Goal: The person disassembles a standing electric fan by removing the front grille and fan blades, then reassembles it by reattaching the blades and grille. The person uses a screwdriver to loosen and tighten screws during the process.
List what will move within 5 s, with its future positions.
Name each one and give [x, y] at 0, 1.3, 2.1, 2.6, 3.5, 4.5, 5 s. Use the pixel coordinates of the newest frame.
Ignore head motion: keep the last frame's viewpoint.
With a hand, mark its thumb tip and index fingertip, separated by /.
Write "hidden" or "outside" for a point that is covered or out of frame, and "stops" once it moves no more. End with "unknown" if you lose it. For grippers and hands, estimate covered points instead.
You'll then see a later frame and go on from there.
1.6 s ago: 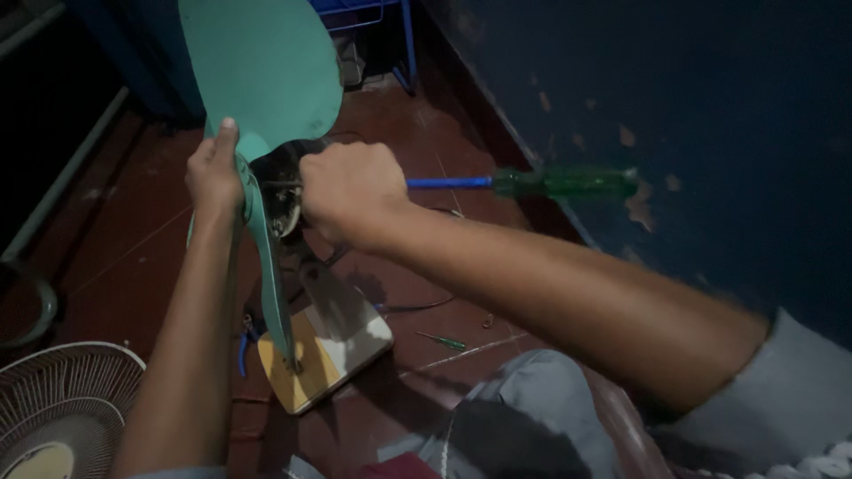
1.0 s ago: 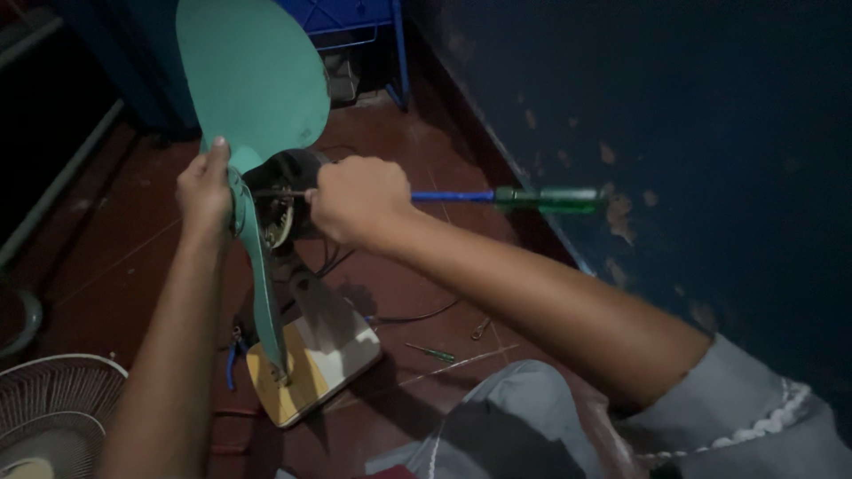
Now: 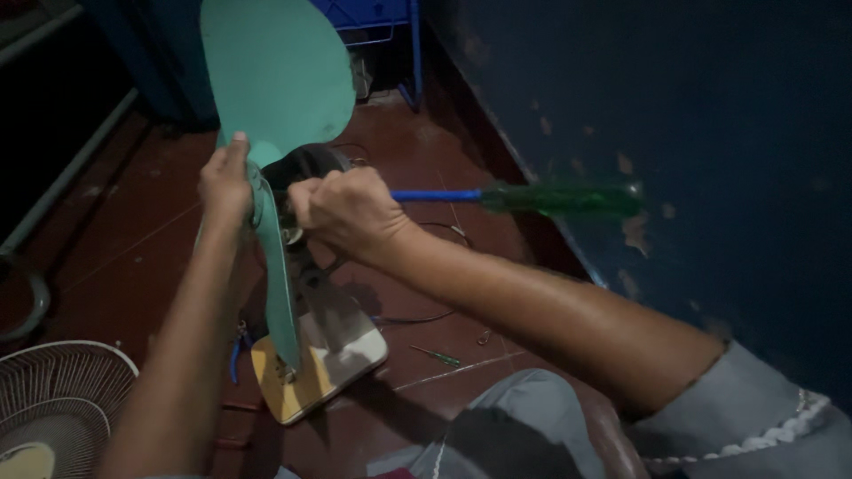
long screwdriver with green handle and blue shaft: [473, 196] hidden [490, 297] stops
green three-blade fan propeller: [258, 186] [261, 184] [250, 200] [222, 210] [233, 207] [235, 220] [238, 219]
fan stand with motor and yellow-white base: [319, 349] [319, 349] [322, 310] [318, 327] [295, 339] [261, 363] [272, 358]
left hand: [239, 136]/[255, 160] [241, 139]/[261, 152] [230, 148]/[251, 156] [191, 177]/[215, 175] [199, 173]/[226, 181] [199, 238]/[226, 241] [226, 243]/[234, 239]
right hand: [314, 199]/[333, 196] [450, 274]/[453, 273] [366, 172]/[366, 155] [333, 166]/[343, 150] [245, 212]/[244, 205] [270, 376]/[266, 267] [304, 373]/[274, 271]

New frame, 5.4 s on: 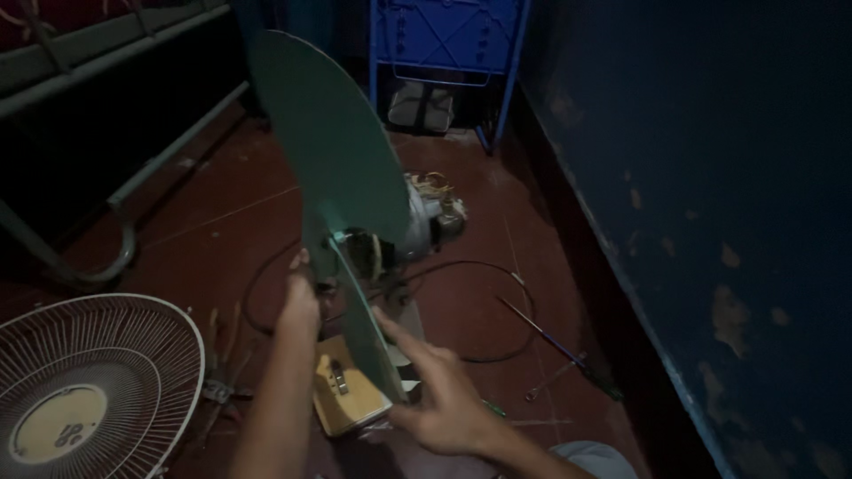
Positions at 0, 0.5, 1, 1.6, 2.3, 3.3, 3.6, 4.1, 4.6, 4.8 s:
green three-blade fan propeller: [330, 247] [385, 243] [411, 236] [411, 225] [413, 226] [387, 256] stops
fan stand with motor and yellow-white base: [362, 366] [387, 362] [396, 360] [401, 350] stops
left hand: [303, 249]/[319, 250] [312, 267]/[313, 267] [311, 292]/[298, 284] [237, 338]/[240, 330] [221, 362]/[213, 351] [242, 388]/[232, 380] [240, 391]/[229, 383] [249, 388]/[235, 381] stops
right hand: [384, 409]/[373, 302] [527, 338]/[497, 284] [549, 305]/[531, 281] [538, 357]/[563, 325] [401, 244]/[419, 231] [487, 302]/[511, 291] [525, 298]/[580, 299] [540, 288]/[547, 275] [557, 289]/[558, 272] [561, 275]/[563, 257]

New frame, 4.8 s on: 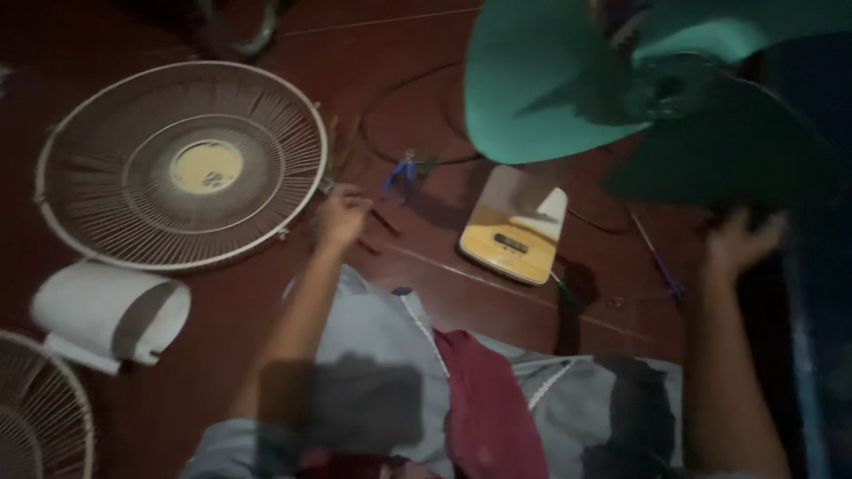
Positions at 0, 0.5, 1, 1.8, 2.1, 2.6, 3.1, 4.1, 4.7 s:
left hand: [367, 204]/[355, 191] [368, 201]/[356, 189] [363, 207]/[357, 195] [196, 188]/[195, 161] [210, 183]/[216, 178] [221, 187]/[227, 175] [201, 174]/[204, 173] [217, 183]/[216, 188] [194, 159]/[198, 161]
right hand: [743, 203]/[761, 182] [694, 210]/[710, 211] [421, 206]/[429, 203] [210, 228]/[216, 225] [215, 230]/[221, 227] [220, 236]/[223, 235] [218, 238]/[226, 238] [214, 240]/[221, 239] [213, 238]/[218, 238]

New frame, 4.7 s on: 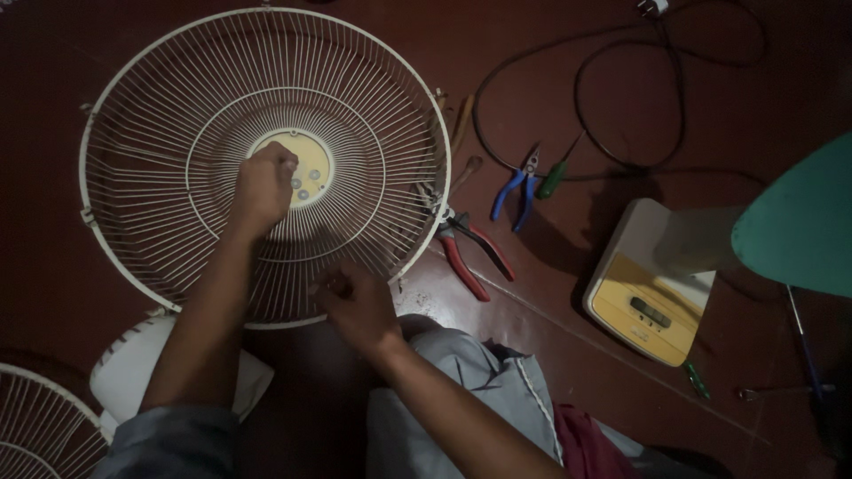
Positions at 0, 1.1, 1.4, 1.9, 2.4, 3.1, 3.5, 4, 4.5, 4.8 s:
left hand: [290, 160]/[292, 160] [304, 199]/[308, 195] [300, 185]/[304, 190] [305, 226]/[303, 201] [321, 259]/[319, 252] [293, 257]/[297, 247] [298, 239]/[297, 239] [388, 264]/[394, 241] [651, 345]/[647, 322] outside
right hand: [314, 289]/[318, 286] [322, 290]/[327, 284] [322, 290]/[327, 287] [329, 288]/[327, 283] [358, 269]/[358, 268] [384, 269]/[405, 261] [381, 266]/[400, 259] [395, 270]/[400, 258] [727, 382]/[727, 374] [763, 415]/[758, 409]

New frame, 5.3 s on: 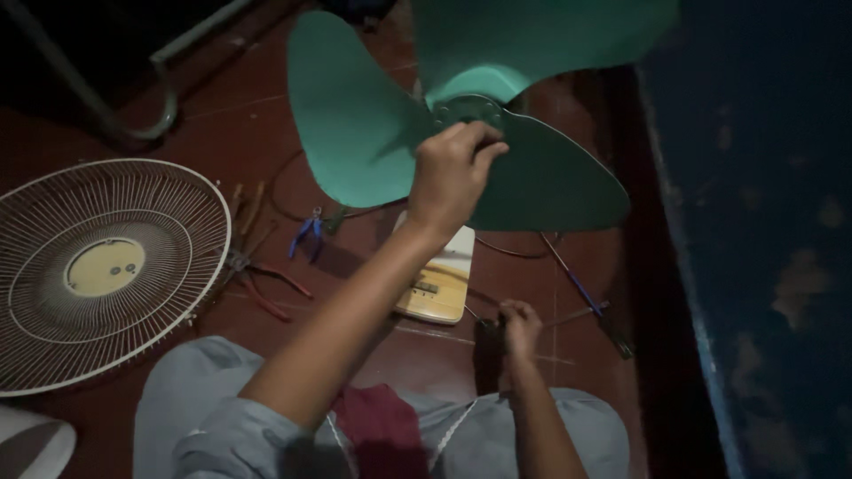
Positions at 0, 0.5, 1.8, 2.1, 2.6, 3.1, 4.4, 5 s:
green three-blade fan propeller: [469, 125] [469, 122] [475, 129] [475, 129] [473, 133] [472, 142] [484, 137] [478, 158]
left hand: [503, 144]/[496, 136] [509, 139]/[501, 137] [463, 172]/[447, 169] [454, 202]/[440, 207] [425, 151]/[397, 125] [435, 142]/[422, 128] [452, 142]/[433, 145] [433, 151]/[429, 144]
right hand: [504, 307]/[505, 304] [509, 305]/[508, 303] [504, 308]/[504, 305] [503, 278]/[506, 277] [501, 142]/[514, 132] [501, 140]/[502, 153] [528, 122]/[538, 117] [532, 175]/[555, 161]

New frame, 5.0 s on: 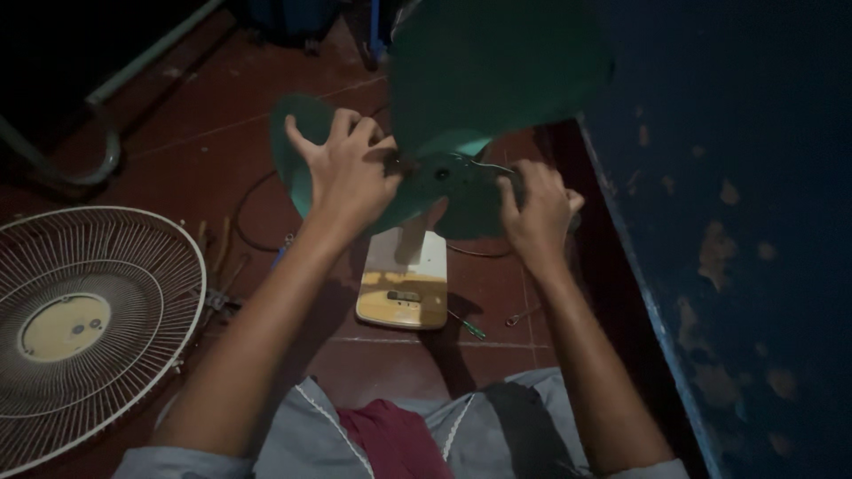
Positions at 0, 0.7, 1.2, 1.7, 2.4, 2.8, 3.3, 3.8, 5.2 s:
green three-blade fan propeller: [441, 174] [438, 187] [438, 194] [446, 193] [457, 183] [454, 160] [452, 129] [450, 121] [427, 116]
left hand: [400, 174]/[395, 167] [446, 183]/[410, 181] [419, 201]/[398, 169] [436, 171]/[421, 168] [431, 147]/[426, 140] [445, 81]/[416, 99] [446, 25]/[408, 36] [434, 47]/[396, 90] [133, 282]/[96, 267]
right hand: [494, 185]/[513, 170] [455, 198]/[477, 189] [450, 209]/[476, 189] [443, 206]/[475, 182] [455, 178]/[479, 179] [451, 142]/[468, 150] [446, 104]/[475, 126] [461, 95]/[480, 111] [357, 240]/[366, 205]

